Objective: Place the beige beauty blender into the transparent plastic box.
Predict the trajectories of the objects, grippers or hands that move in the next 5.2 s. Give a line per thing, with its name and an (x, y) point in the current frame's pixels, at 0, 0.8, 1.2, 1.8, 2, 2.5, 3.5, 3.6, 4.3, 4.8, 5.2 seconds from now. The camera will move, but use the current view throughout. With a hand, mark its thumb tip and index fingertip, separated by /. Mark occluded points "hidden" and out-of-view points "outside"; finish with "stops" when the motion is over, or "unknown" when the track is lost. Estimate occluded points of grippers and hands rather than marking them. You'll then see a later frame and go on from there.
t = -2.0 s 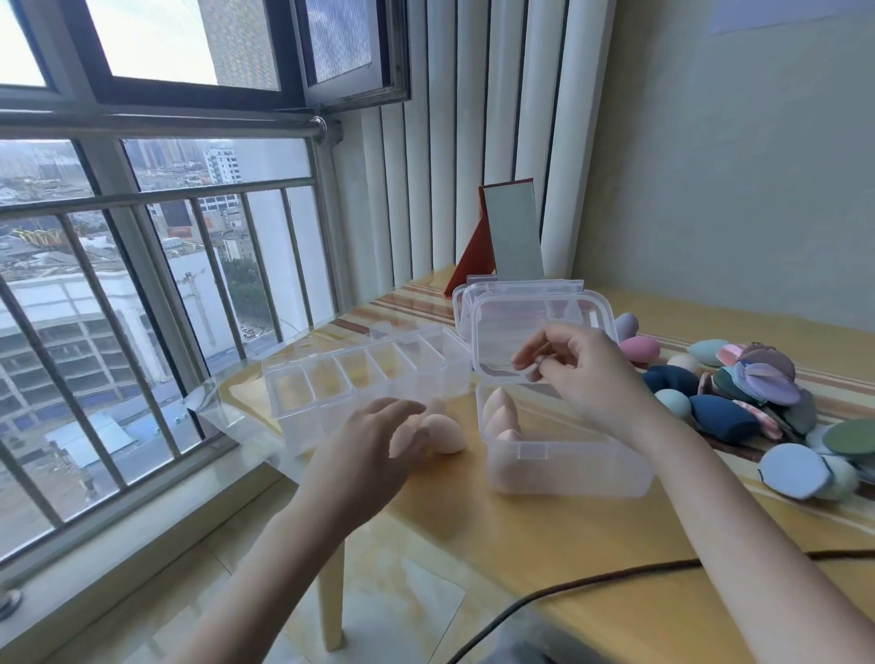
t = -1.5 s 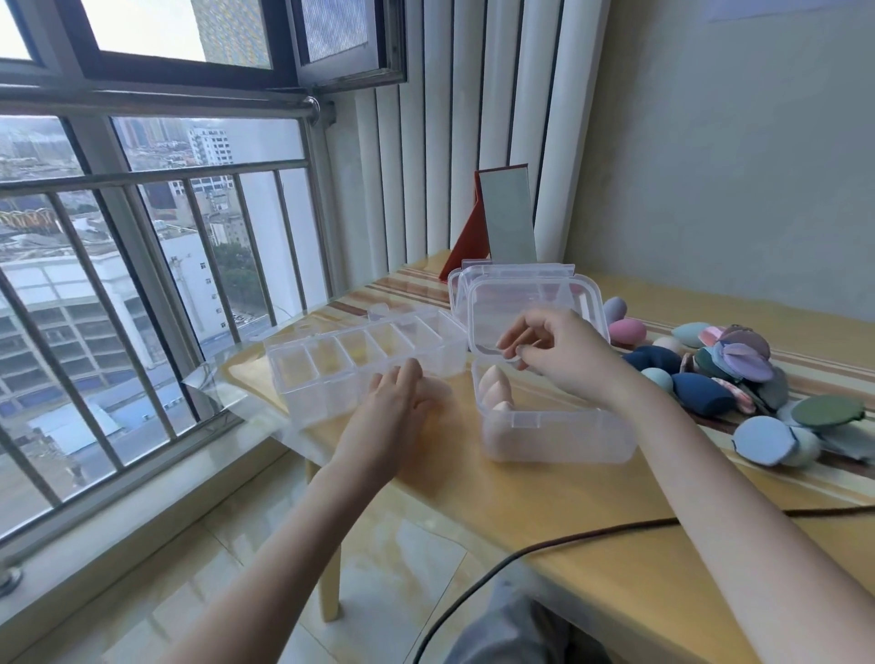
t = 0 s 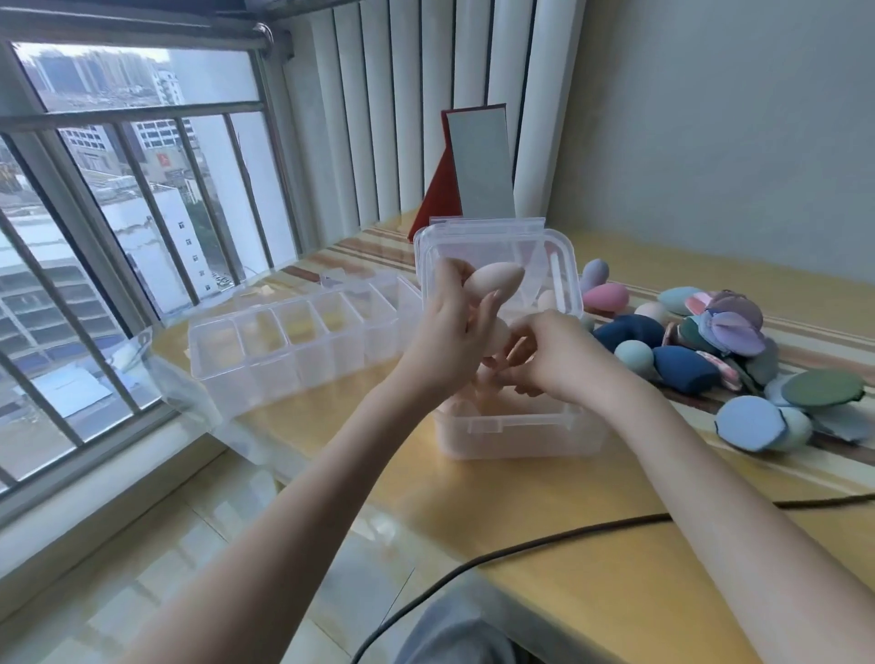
beige beauty blender: (494, 282) (553, 312) (501, 390) (498, 396) (501, 398) (506, 430) stops
beige beauty blender: (495, 335) (493, 349) (493, 347) (498, 356) (496, 353) (491, 354) (502, 375) (504, 381) (496, 381) (492, 385) (504, 381)
left hand: (491, 287)/(473, 282) (509, 312)/(496, 287) (480, 310)/(489, 288) (522, 334)/(504, 344) (511, 390)/(509, 345) (497, 389)/(499, 340) (487, 370)/(508, 357) (495, 374)/(510, 361) (469, 355)/(497, 368) (473, 359)/(498, 361) (436, 347)/(476, 349)
right hand: (484, 371)/(501, 364) (549, 294)/(551, 291) (506, 396)/(501, 368) (499, 396)/(496, 379) (507, 394)/(499, 378) (494, 340)/(490, 365) (497, 413)/(499, 400) (505, 419)/(507, 410) (491, 369)/(501, 397) (491, 386)/(495, 378) (505, 338)/(512, 359)

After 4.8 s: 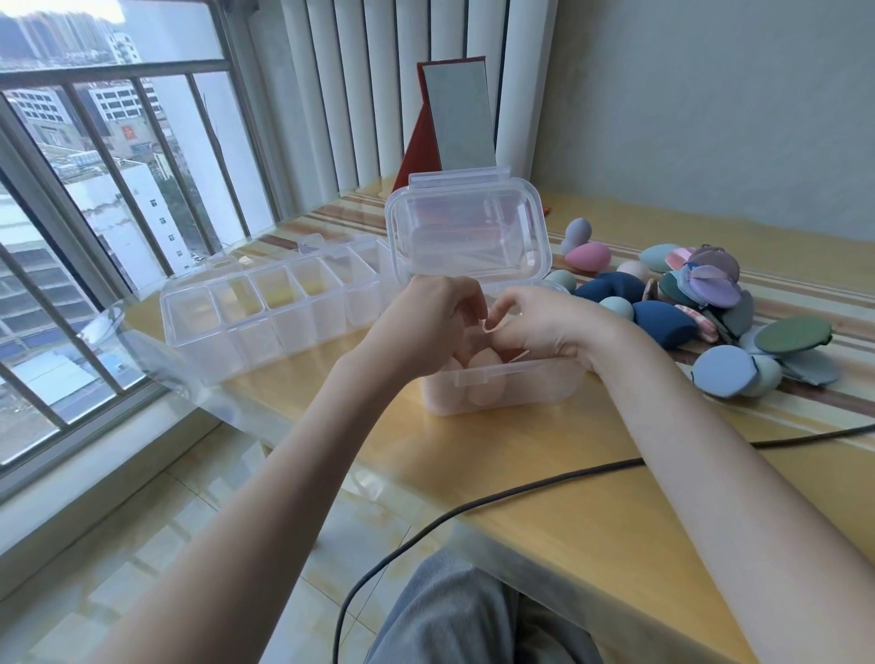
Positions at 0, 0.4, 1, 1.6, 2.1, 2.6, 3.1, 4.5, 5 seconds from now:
left hand: (455, 317)/(480, 320) (417, 307)/(457, 307) (468, 306)/(477, 301) (459, 275)/(468, 288) (471, 331)/(462, 368) (454, 356)/(466, 360) (442, 291)/(454, 293) (680, 325)/(666, 296) (653, 289)/(643, 260)
right hand: (474, 344)/(477, 337) (487, 297)/(494, 317) (474, 345)/(475, 323) (477, 362)/(477, 347) (472, 363)/(478, 344) (477, 363)/(478, 344) (513, 314)/(500, 324) (777, 248)/(731, 242) (623, 248)/(628, 238)

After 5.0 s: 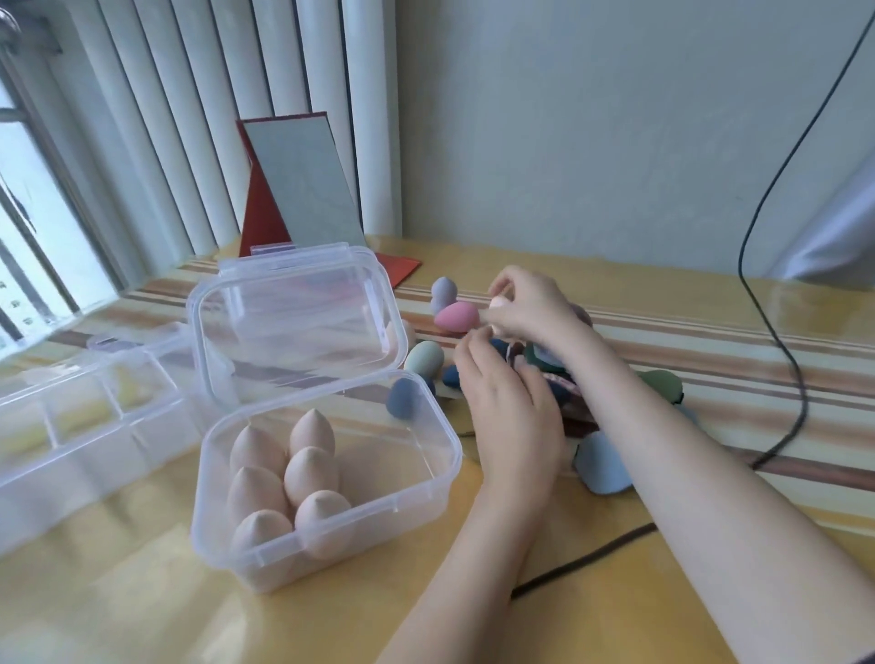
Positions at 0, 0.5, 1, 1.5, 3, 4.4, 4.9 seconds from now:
beige beauty blender: (494, 343) (489, 354) (492, 356) (485, 354) hidden (277, 368) (246, 355)
beige beauty blender: hidden hidden hidden (504, 309) (509, 339) (307, 394) (274, 346)
beige beauty blender: hidden hidden hidden (533, 348) (542, 323) (325, 330) (342, 432)
left hand: (514, 363)/(500, 330) (495, 352)/(473, 320) (495, 367)/(495, 338) (479, 351)/(474, 329) (516, 332)/(514, 347) (333, 394)/(310, 373) (287, 332)/(263, 341)
right hand: (486, 310)/(490, 297) (471, 279)/(471, 304) (418, 333)/(421, 325) (488, 289)/(494, 296) (529, 290)/(543, 312) (320, 305)/(330, 310) (348, 413)/(335, 404)

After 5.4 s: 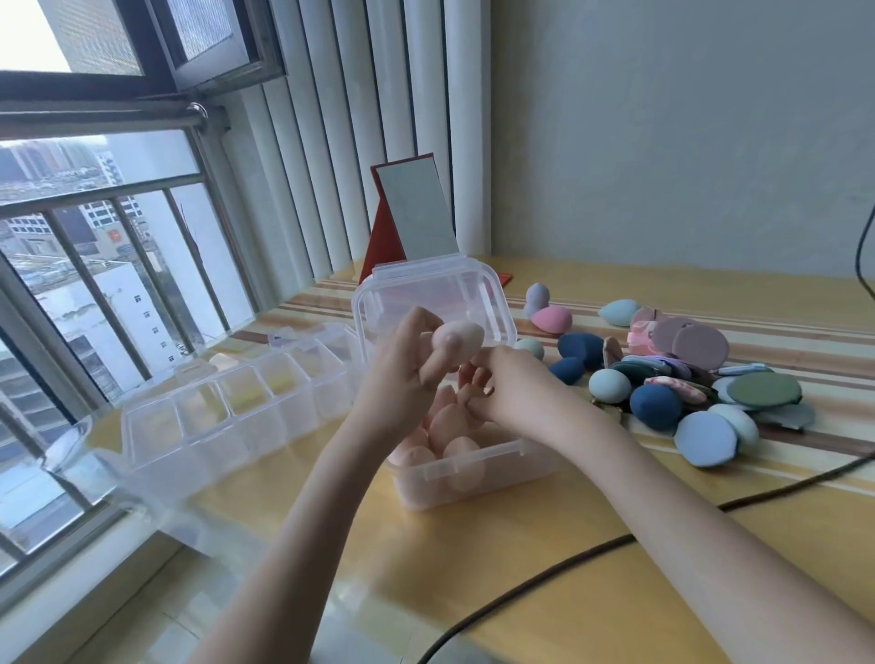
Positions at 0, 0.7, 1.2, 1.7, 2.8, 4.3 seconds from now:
beige beauty blender: (425, 348) hidden hidden hidden (451, 385) (454, 391)
beige beauty blender: (458, 340) (470, 351) (481, 360) (480, 376) (475, 404) (474, 418)
left hand: (461, 328)/(443, 339) (470, 342)/(452, 351) (487, 364)/(463, 360) (483, 394)/(462, 369) (478, 412)/(473, 383) (482, 426)/(472, 389)
right hand: (467, 385)/(460, 387) (455, 390)/(471, 376) (473, 387)/(464, 391) (470, 366)/(471, 362) (489, 419)/(480, 391) (476, 423)/(469, 386)

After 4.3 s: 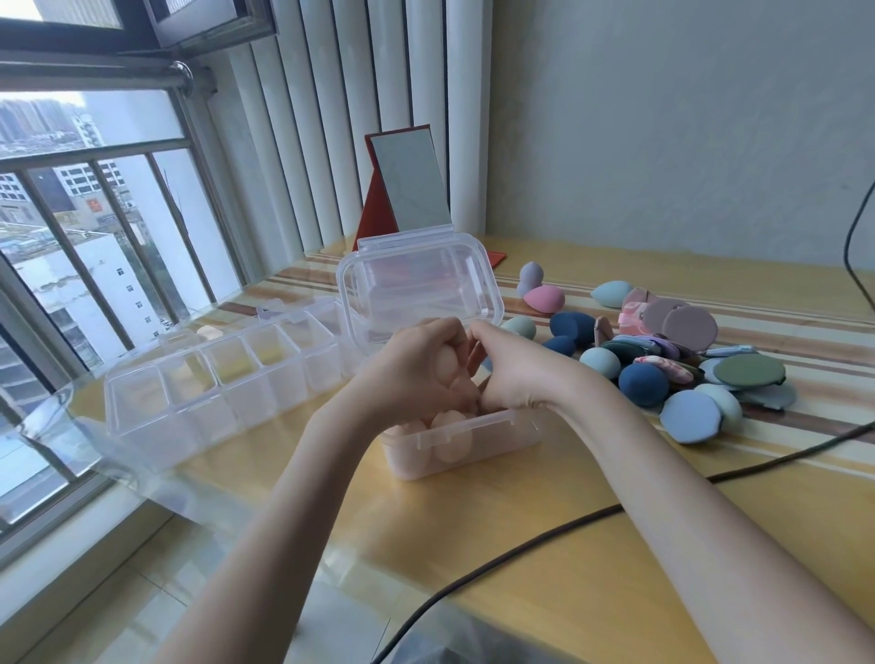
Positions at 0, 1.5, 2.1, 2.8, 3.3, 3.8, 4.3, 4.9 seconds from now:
beige beauty blender: (446, 364) (487, 378) (485, 416) stops
left hand: (473, 399)/(463, 362) (455, 385)/(476, 352) (458, 373)/(471, 355) (448, 343)/(474, 323) (422, 350)/(453, 322) (408, 351)/(453, 335) (395, 342)/(437, 320) (413, 316)/(458, 309)
right hand: (467, 397)/(460, 360) (483, 376)/(472, 366) (487, 411)/(469, 395) (475, 347)/(477, 366) (466, 376)/(461, 364) (501, 362)/(466, 376) (487, 364)/(463, 365) (528, 309)/(502, 312)

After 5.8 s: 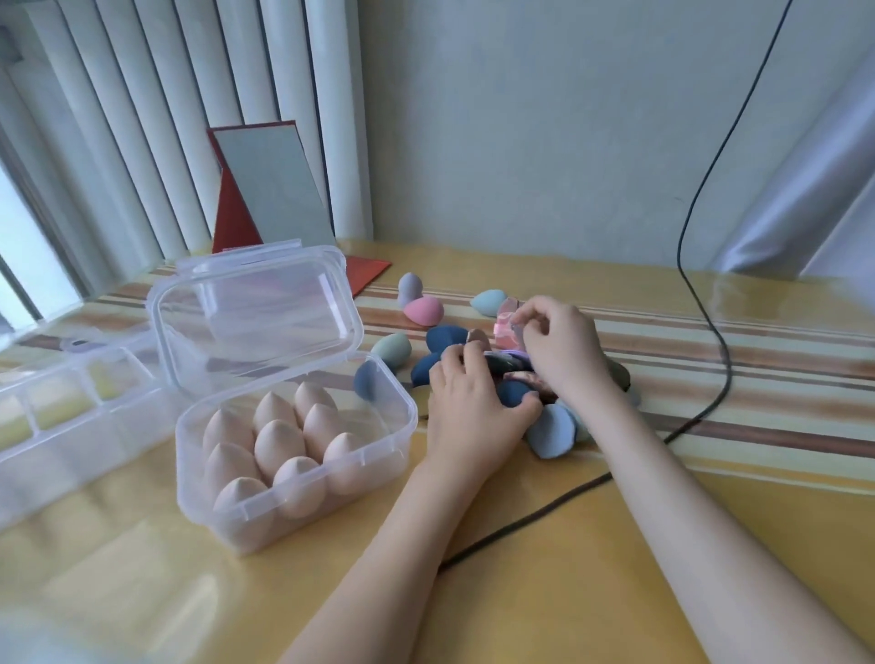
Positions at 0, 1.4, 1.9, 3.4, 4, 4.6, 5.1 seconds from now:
pink beauty blender: (422, 311) (422, 311) (419, 311) (455, 326) (426, 347) (434, 341) (437, 330)
left hand: (535, 389)/(490, 357) (497, 354)/(468, 357) (531, 398)/(499, 357) (476, 326)/(452, 321) (437, 325)/(433, 346) (423, 319)/(443, 338) (447, 315)/(432, 331)
right hand: (542, 326)/(513, 326) (518, 333)/(504, 337) (407, 302)/(423, 271) (512, 298)/(504, 323) (540, 325)/(515, 315) (544, 322)/(527, 320) (462, 353)/(458, 357)

